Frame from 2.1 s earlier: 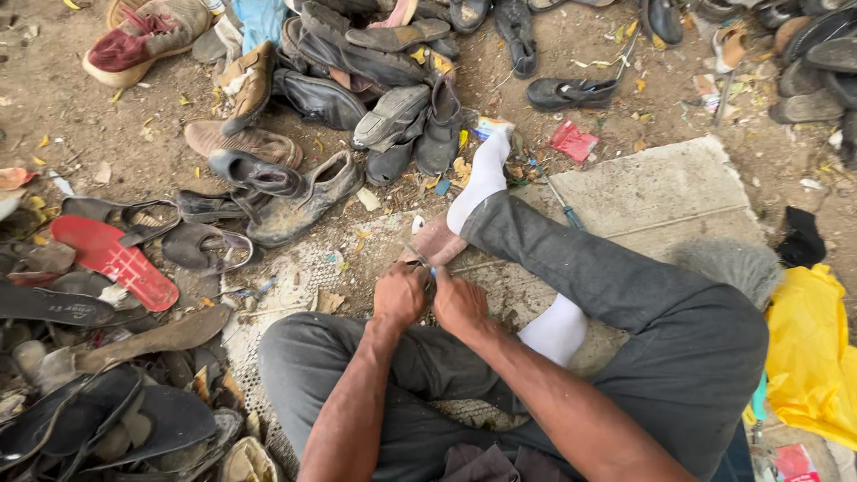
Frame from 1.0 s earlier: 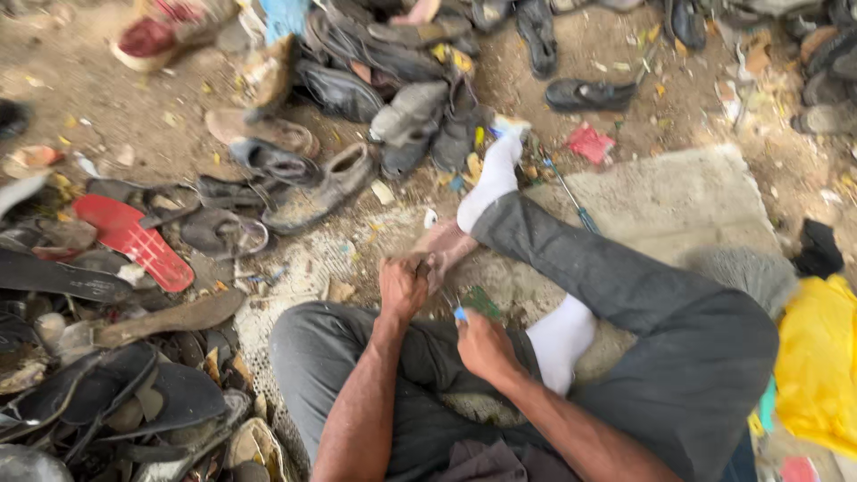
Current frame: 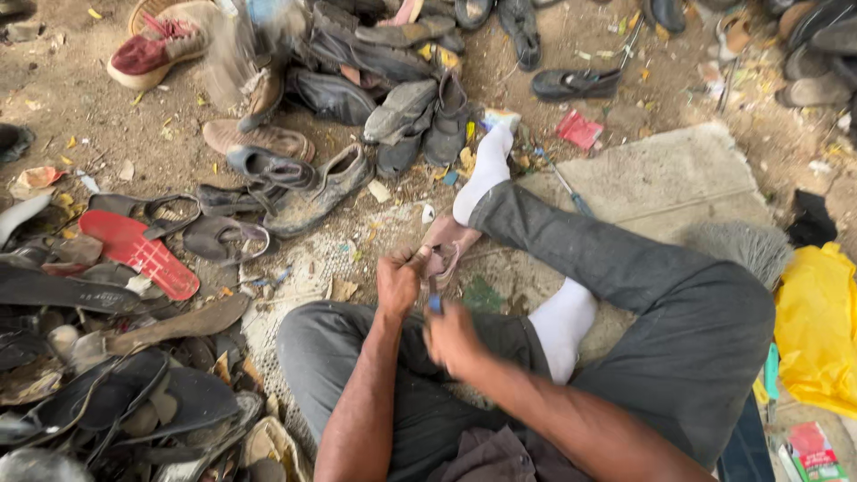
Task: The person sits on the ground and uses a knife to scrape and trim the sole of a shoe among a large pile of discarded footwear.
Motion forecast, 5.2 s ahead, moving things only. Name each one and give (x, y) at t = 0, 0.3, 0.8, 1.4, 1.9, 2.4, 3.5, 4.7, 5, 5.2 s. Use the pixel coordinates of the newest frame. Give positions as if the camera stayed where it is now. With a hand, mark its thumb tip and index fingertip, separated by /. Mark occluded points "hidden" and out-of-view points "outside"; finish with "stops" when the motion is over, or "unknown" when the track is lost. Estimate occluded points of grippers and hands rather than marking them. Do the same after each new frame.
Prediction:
blue-handled knife: (434, 297) (432, 321) (471, 325) (528, 296) (517, 294) (507, 301) (513, 312) (476, 340) (546, 308) (535, 312)
pink shoe with pale sole: (446, 248) (444, 252) (461, 250) (488, 237) (485, 242) (483, 240) (489, 241) (463, 260) (456, 253) (452, 260)
left hand: (429, 250)/(426, 266) (416, 246)/(424, 249) (452, 292)/(462, 270) (529, 272)/(524, 259) (520, 264)/(513, 267) (508, 250)/(502, 255) (491, 255)/(501, 245) (504, 272)/(495, 270) (497, 244)/(500, 237) (492, 243)/(495, 235)
right hand: (430, 317)/(427, 323) (424, 345)/(424, 348) (478, 340)/(474, 343) (524, 301)/(520, 309) (515, 309)/(517, 316) (506, 315)/(509, 320) (511, 320)/(504, 326) (487, 360)/(476, 340) (554, 338)/(543, 334) (548, 335)/(534, 330)

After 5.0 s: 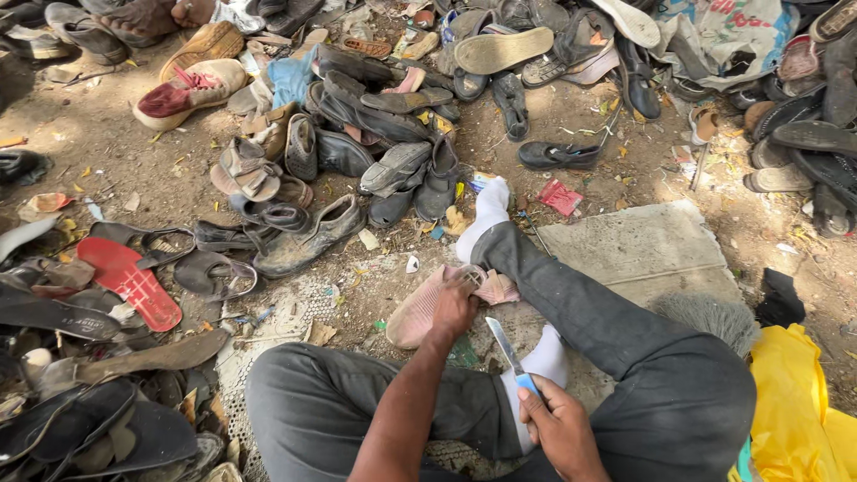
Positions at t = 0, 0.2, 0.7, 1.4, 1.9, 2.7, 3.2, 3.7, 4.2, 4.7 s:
blue-handled knife: (516, 363) (505, 367) (497, 324) (479, 335) (460, 368) (506, 345) (501, 347) (480, 306) (466, 319) (450, 355)
pink shoe with pale sole: (435, 305) (432, 312) (427, 313) (423, 315) (419, 305) (453, 325) (458, 326) (453, 313) (442, 305) (443, 310)
left hand: (475, 299)/(478, 292) (471, 298)/(473, 290) (470, 290)/(464, 293) (463, 291)/(460, 285) (450, 282)/(452, 278) (473, 304)/(467, 300) (470, 287)/(461, 288) (475, 280)/(462, 286) (454, 266)/(449, 279) (418, 261)/(433, 267)
right hand: (522, 393)/(513, 390) (516, 390)/(504, 385) (499, 332)/(501, 338) (482, 345)/(485, 339) (463, 382)/(465, 380) (506, 357)/(496, 355) (511, 364)/(509, 363) (485, 314)/(485, 315) (469, 329)/(471, 334) (449, 377)/(450, 377)

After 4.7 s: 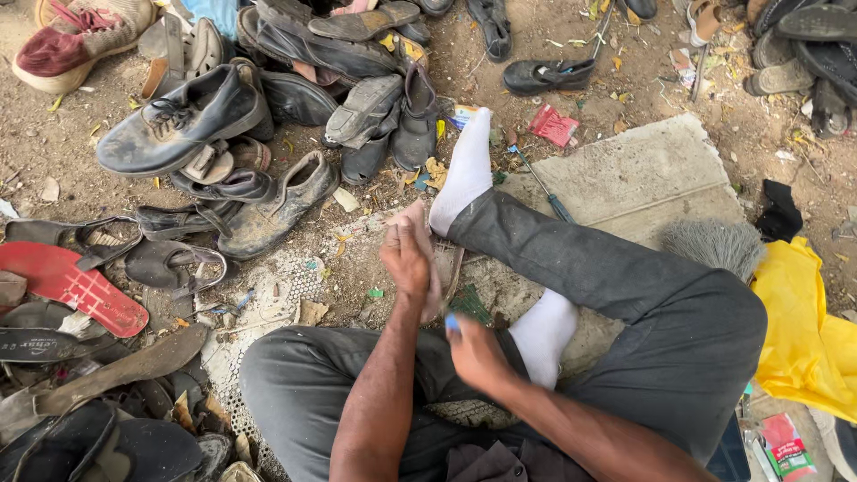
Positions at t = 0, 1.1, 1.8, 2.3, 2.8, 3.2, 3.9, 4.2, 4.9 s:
blue-handled knife: (449, 316) (484, 308) (498, 290) (500, 325) (498, 328) (492, 338) (475, 312) (472, 327) (446, 229)
pink shoe with pale sole: (437, 270) (457, 261) (474, 273) (472, 267) (475, 267) (473, 267) (476, 264) (473, 270) (467, 269)
pink knit shoe upper: hidden hidden hidden hidden hidden hidden (426, 256) (420, 271) (412, 280)
left hand: (403, 221)/(420, 226) (463, 271)/(446, 277) (478, 283)/(469, 286) (478, 285)/(480, 287) (475, 282)/(485, 290) (473, 279)/(479, 286) (449, 274)/(455, 283) (412, 282)/(398, 285) (428, 236)/(425, 249)
right hand: (450, 338)/(452, 338) (486, 319)/(489, 317) (503, 301)/(502, 299) (507, 338)/(510, 336) (498, 339)/(500, 336) (490, 351)/(494, 345) (472, 331)/(467, 332) (478, 342)/(480, 337) (459, 247)/(449, 221)

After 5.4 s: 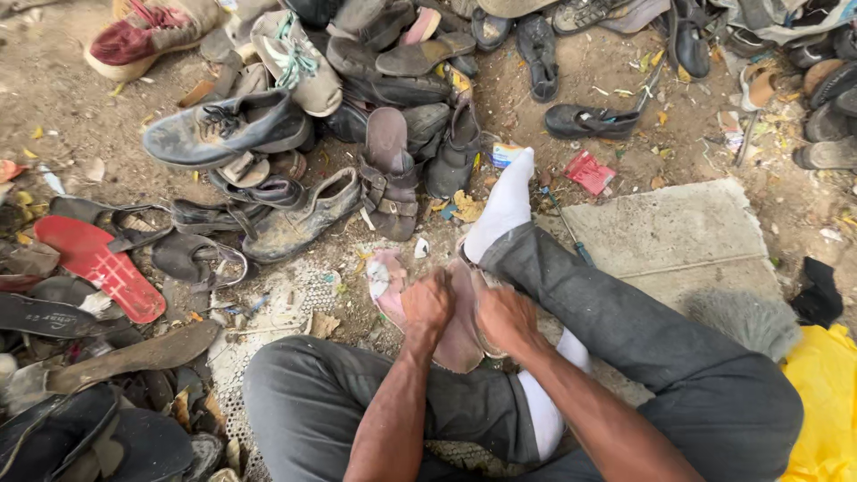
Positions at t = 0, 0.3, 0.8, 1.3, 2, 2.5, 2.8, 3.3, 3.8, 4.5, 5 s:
blue-handled knife: (470, 268) (456, 265) (467, 279) (458, 304) (491, 347) (507, 291) (517, 302) (594, 290) (589, 298) (527, 294) (477, 284)
pink shoe with pale sole: (483, 304) (480, 303) (483, 305) (480, 288) (484, 293) (478, 291) (480, 301) (519, 325) hidden hidden hidden
pink knit shoe upper: (428, 313) (429, 314) (430, 320) (421, 324) (367, 403) hidden hidden hidden hidden hidden hidden
brown buckled sandal: (388, 174) (388, 174) (388, 174) (388, 174) (388, 174) (388, 174) (388, 174) (388, 174) (394, 156) (441, 282) (436, 301)
left hand: (448, 271)/(443, 282) (450, 276)/(444, 286) (448, 282)/(437, 292) (431, 293)/(424, 305) (309, 370)/(313, 380) outside/(131, 481) (356, 342)/(338, 322) (368, 240)/(360, 225) (426, 169)/(408, 170) (470, 298)/(459, 290) (449, 288)/(432, 257)
right hand: (482, 297)/(475, 268) (470, 290)/(460, 258) (476, 303)/(464, 267) (474, 325)/(470, 317) (519, 378)/(502, 346) (491, 321)/(505, 318) (499, 336)/(499, 335) (578, 313)/(578, 312) (583, 291)/(565, 299) (534, 321)/(524, 340) (488, 296)/(492, 298)

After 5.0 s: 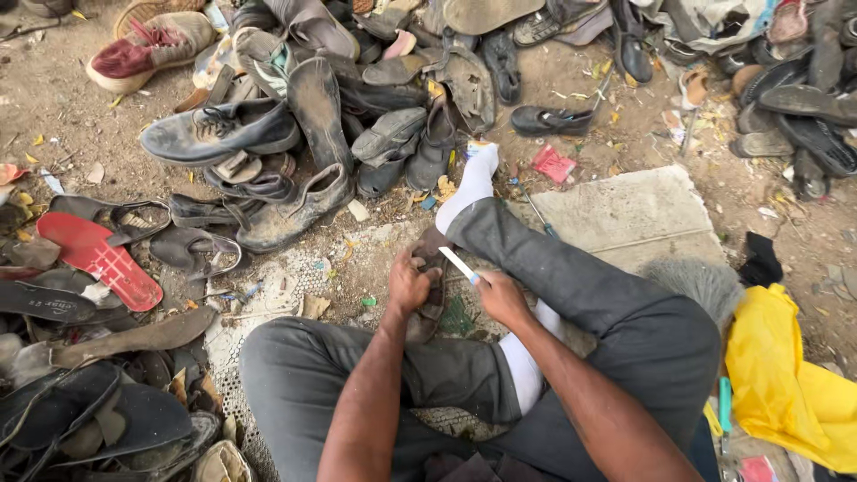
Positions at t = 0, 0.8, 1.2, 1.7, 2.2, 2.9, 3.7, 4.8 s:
blue-handled knife: (465, 269) (446, 264) (461, 288) (462, 303) (450, 326) (458, 317) (487, 313) (477, 309)
brown buckled sandal: (427, 284) (430, 275) (429, 282) (432, 285) (431, 286) (435, 277) (460, 271) (456, 268)
left hand: (439, 272)/(422, 245) (439, 274)/(426, 248) (436, 275)/(429, 281) (386, 250)/(394, 257) (393, 249)/(396, 248) (437, 304)/(427, 263) (466, 284)/(455, 294) (456, 283)/(451, 295)
right hand: (475, 279)/(479, 282) (464, 279)/(464, 281) (472, 300)/(469, 297) (474, 320)/(473, 320) (454, 331)/(456, 332) (466, 328)/(476, 333) (493, 327)/(501, 330) (484, 338)/(488, 341)

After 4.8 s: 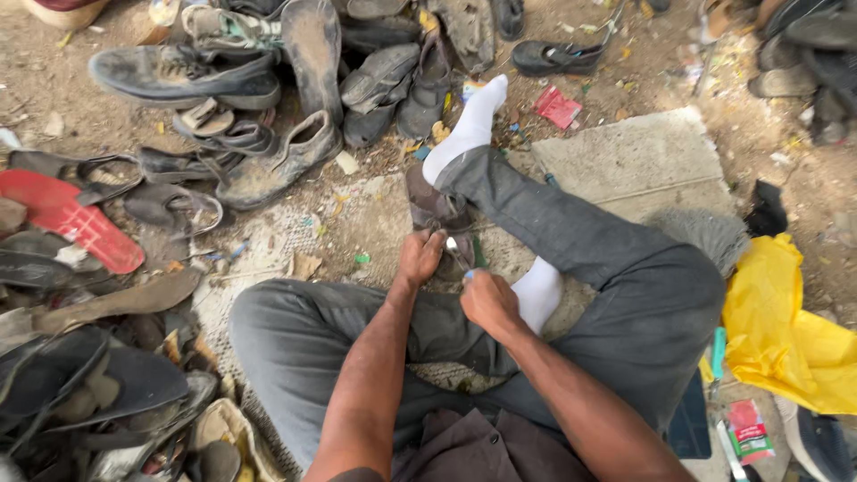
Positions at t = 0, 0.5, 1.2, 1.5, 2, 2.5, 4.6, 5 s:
blue-handled knife: (462, 264) (468, 250) (445, 230) (395, 191) (421, 244) (432, 264) (448, 252) (426, 257)
brown buckled sandal: (441, 221) (429, 222) (424, 216) (423, 225) (416, 219) (423, 223) (423, 231) (427, 224)
left hand: (441, 237)/(436, 249) (351, 234)/(356, 237) (393, 199)/(386, 204) (388, 202)/(387, 212) (374, 212)/(376, 217) (381, 211)/(376, 228) (320, 278)/(317, 271) (405, 257)/(402, 262)
right hand: (469, 292)/(474, 296) (465, 272)/(471, 276) (444, 251)/(443, 233) (408, 199)/(403, 186) (428, 247)/(417, 231) (440, 271)/(429, 255) (448, 285)/(460, 255) (434, 262)/(428, 244)

